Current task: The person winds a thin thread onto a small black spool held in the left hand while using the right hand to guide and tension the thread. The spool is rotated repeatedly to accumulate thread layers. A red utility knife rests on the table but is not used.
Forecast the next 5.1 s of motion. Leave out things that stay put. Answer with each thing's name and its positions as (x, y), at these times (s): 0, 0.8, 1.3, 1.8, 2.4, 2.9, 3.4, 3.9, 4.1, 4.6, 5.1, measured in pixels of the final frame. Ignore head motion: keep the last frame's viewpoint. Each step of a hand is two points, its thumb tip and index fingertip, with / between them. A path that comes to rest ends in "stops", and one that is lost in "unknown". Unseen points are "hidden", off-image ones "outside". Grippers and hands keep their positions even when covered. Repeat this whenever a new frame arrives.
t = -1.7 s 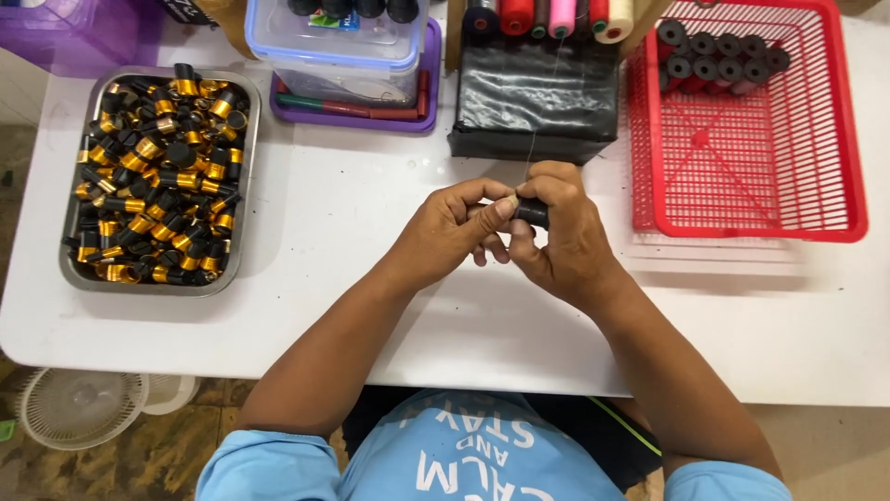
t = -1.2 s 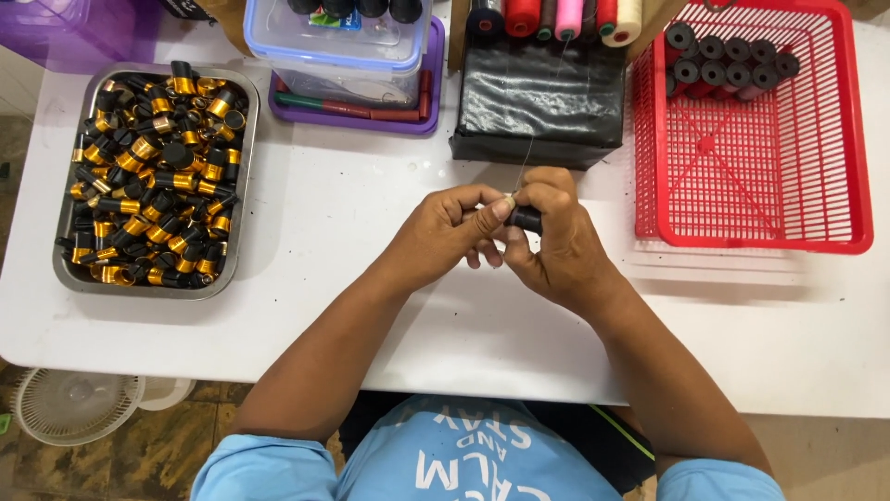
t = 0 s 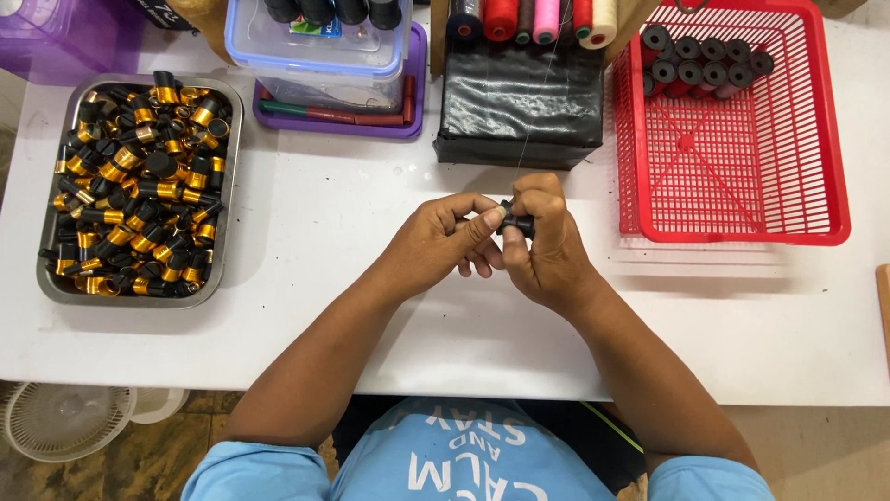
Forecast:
small black spool: (516, 221) (524, 221) (525, 220) (526, 217) (524, 214) (533, 223) (513, 217) (502, 224) (504, 221) (508, 214) (559, 153)
thin pale thread: (524, 150) (519, 151) (520, 151) (519, 147) (520, 147) (514, 149) (520, 148) (504, 148) stops
left hand: (502, 211)/(512, 224) (502, 237)/(513, 195) (504, 235)/(513, 193) (507, 237)/(517, 188) (505, 235)/(514, 188) (489, 215)/(495, 219) (504, 220)/(510, 225) (492, 212)/(495, 215) (492, 212)/(495, 216) (496, 212)/(496, 216) (513, 219)/(515, 214)
right hand: (515, 232)/(519, 216) (516, 238)/(520, 203) (520, 237)/(525, 206) (537, 235)/(544, 205) (533, 230)/(541, 205) (552, 234)/(557, 210) (545, 228)/(529, 203) (514, 241)/(508, 207) (517, 239)/(513, 199) (529, 234)/(523, 214) (570, 166)/(569, 138)

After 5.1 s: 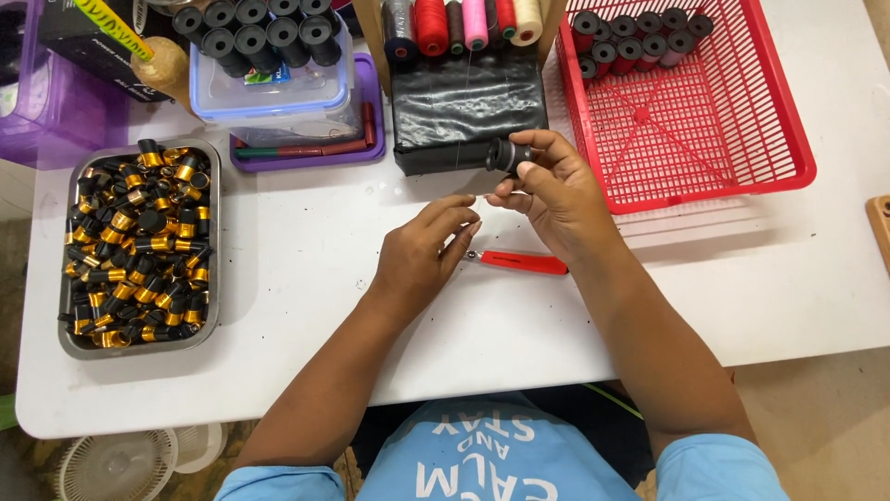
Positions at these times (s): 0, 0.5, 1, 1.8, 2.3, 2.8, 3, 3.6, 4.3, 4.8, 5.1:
small black spool: (508, 156) (500, 172) (489, 173) (461, 227) (473, 247) (573, 135) (561, 136) (460, 234) (519, 209) (534, 154) (473, 227)
thin pale thread: (458, 160) (464, 161) (458, 158) (409, 161) (415, 174) (449, 161) (457, 164) (398, 169) (428, 168) (457, 175) (427, 172)
left hand: (473, 226)/(475, 221) (479, 231)/(484, 231) (476, 234)/(480, 239) (404, 190)/(405, 193) (415, 195)/(416, 192) (484, 252)/(469, 242) (483, 258)/(477, 252) (410, 213)/(411, 211) (442, 216)/(449, 196) (472, 250)/(473, 247) (429, 217)/(425, 215)
right hand: (519, 166)/(515, 139) (511, 162)/(502, 159) (505, 164)/(498, 156) (475, 228)/(464, 210) (488, 249)/(475, 227) (609, 141)/(594, 123) (589, 138)/(579, 124) (470, 240)/(462, 219) (539, 223)/(529, 190) (553, 155)/(549, 139) (487, 229)/(479, 207)

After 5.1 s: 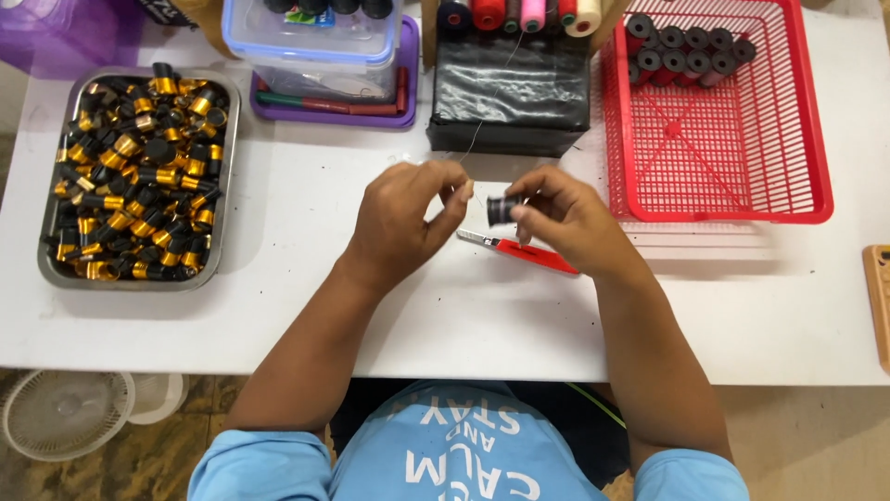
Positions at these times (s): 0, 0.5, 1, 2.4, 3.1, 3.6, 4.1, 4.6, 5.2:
small black spool: (503, 210) (506, 226) (567, 148) (494, 200) (493, 209) (542, 183) (559, 147) (512, 186) (492, 215)
thin pale thread: (471, 145) (460, 143) (487, 153) (456, 137) (459, 137) (472, 140) (497, 147) (476, 146) (456, 135)
left hand: (472, 190)/(467, 188) (459, 172)/(456, 174) (489, 237)/(493, 224) (459, 170)/(454, 173) (459, 172)/(460, 171) (480, 200)/(482, 179) (499, 232)/(503, 227) (473, 196)/(472, 194) (456, 171)/(454, 171)
right hand: (517, 215)/(512, 191) (522, 229)/(512, 206) (590, 145)/(582, 134) (507, 212)/(501, 188) (504, 220)/(500, 195) (563, 187)/(559, 162) (576, 145)/(574, 132) (518, 193)/(520, 169) (501, 228)/(498, 197)

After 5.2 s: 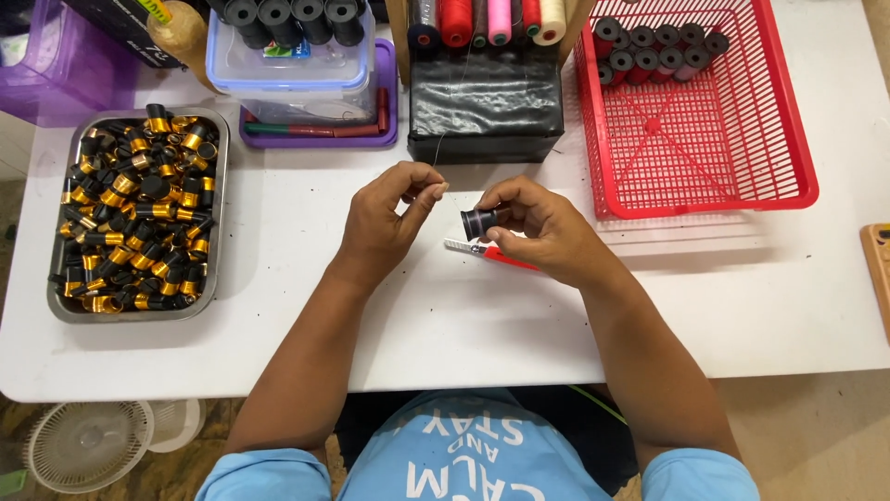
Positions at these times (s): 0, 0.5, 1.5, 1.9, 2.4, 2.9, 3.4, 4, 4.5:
small black spool: (480, 223) (498, 230) (472, 232) (475, 235) (540, 166) (498, 194) (474, 221) (478, 219) (537, 164)
thin pale thread: (438, 149) (440, 155) (442, 156) (434, 158) (463, 166) (452, 161) (432, 153) (433, 156) (471, 165)
left hand: (440, 183)/(439, 184) (446, 203)/(448, 200) (443, 197)/(442, 195) (438, 190)/(439, 189) (468, 251)/(476, 229) (459, 221)/(459, 218) (437, 189)/(436, 187) (443, 191)/(443, 192) (475, 249)/(478, 230)
right hand: (489, 235)/(484, 205) (511, 240)/(510, 210) (482, 244)/(476, 216) (488, 242)/(483, 216) (558, 169)/(558, 152) (504, 204)/(508, 175) (484, 236)/(478, 204) (490, 230)/(485, 204) (554, 177)/(555, 152)

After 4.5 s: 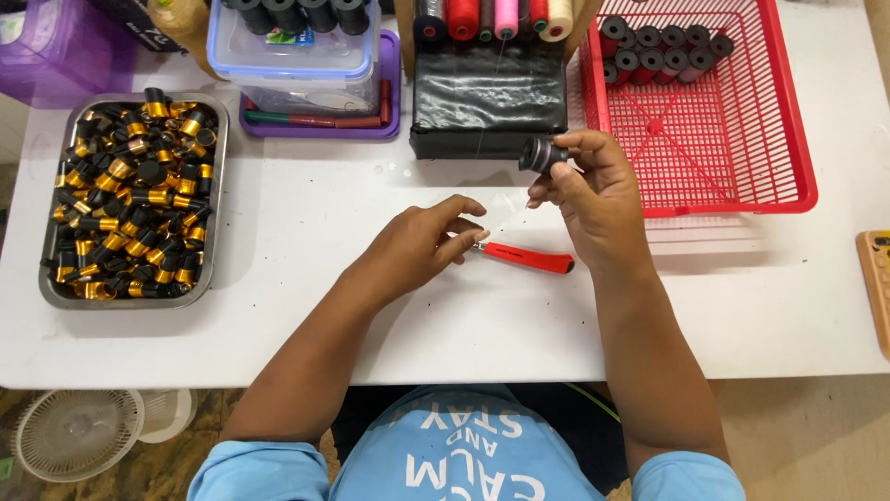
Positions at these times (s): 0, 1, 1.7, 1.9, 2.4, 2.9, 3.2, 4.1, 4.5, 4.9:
small black spool: (542, 156) (479, 214) (486, 212) (498, 203) (552, 153) (491, 209) (485, 223) (534, 162) (485, 210) (484, 218)
thin pale thread: (476, 156) (448, 148) (455, 150) (454, 152) (481, 160) (449, 150) (437, 149) (477, 159) (451, 150) (441, 152)
left hand: (478, 240)/(481, 221) (441, 180)/(443, 181) (459, 189)/(459, 187) (464, 199)/(464, 202) (492, 246)/(497, 238) (452, 186)/(449, 184) (441, 175)/(440, 176) (482, 236)/(485, 232) (456, 195)/(455, 194) (450, 187)/(449, 186)
right hand: (559, 170)/(560, 145) (492, 225)/(485, 199) (502, 224)/(495, 199) (513, 214)/(507, 188) (571, 154)/(568, 136) (503, 220)/(500, 194) (499, 228)/(493, 206) (554, 165)/(551, 147) (497, 222)/(493, 196) (496, 227)/(492, 204)

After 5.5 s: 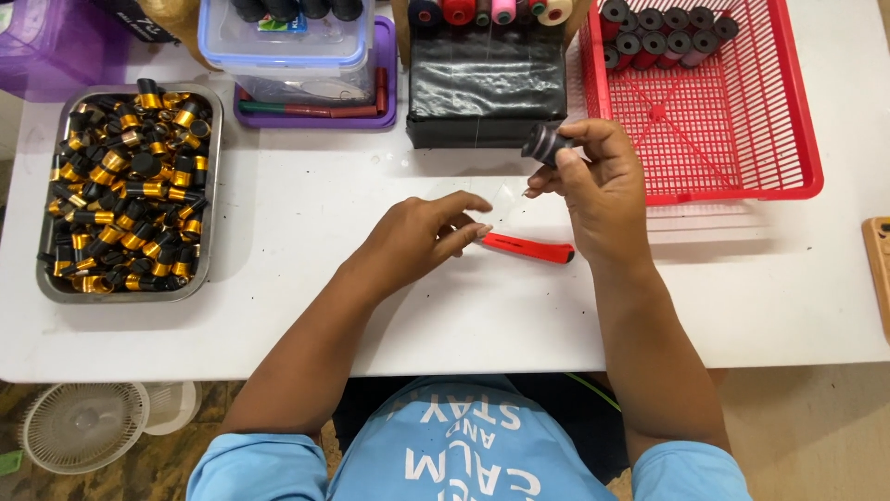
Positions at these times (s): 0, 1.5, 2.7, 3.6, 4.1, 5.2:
small black spool: (545, 145) (534, 156) (482, 209) (508, 174) (484, 203) (493, 190)
thin pale thread: (474, 147) (467, 144) (444, 142) (470, 147) (458, 141) (478, 136)
left hand: (481, 231)/(487, 211) (476, 215)/(480, 200) (450, 174)/(448, 177) (482, 214)/(484, 208) (471, 195)/(469, 192) (471, 203)/(481, 161)
right hand: (565, 154)/(565, 133) (554, 162)/(552, 140) (495, 218)/(491, 197) (517, 183)/(518, 163) (497, 209)/(491, 188) (509, 188)/(497, 173)

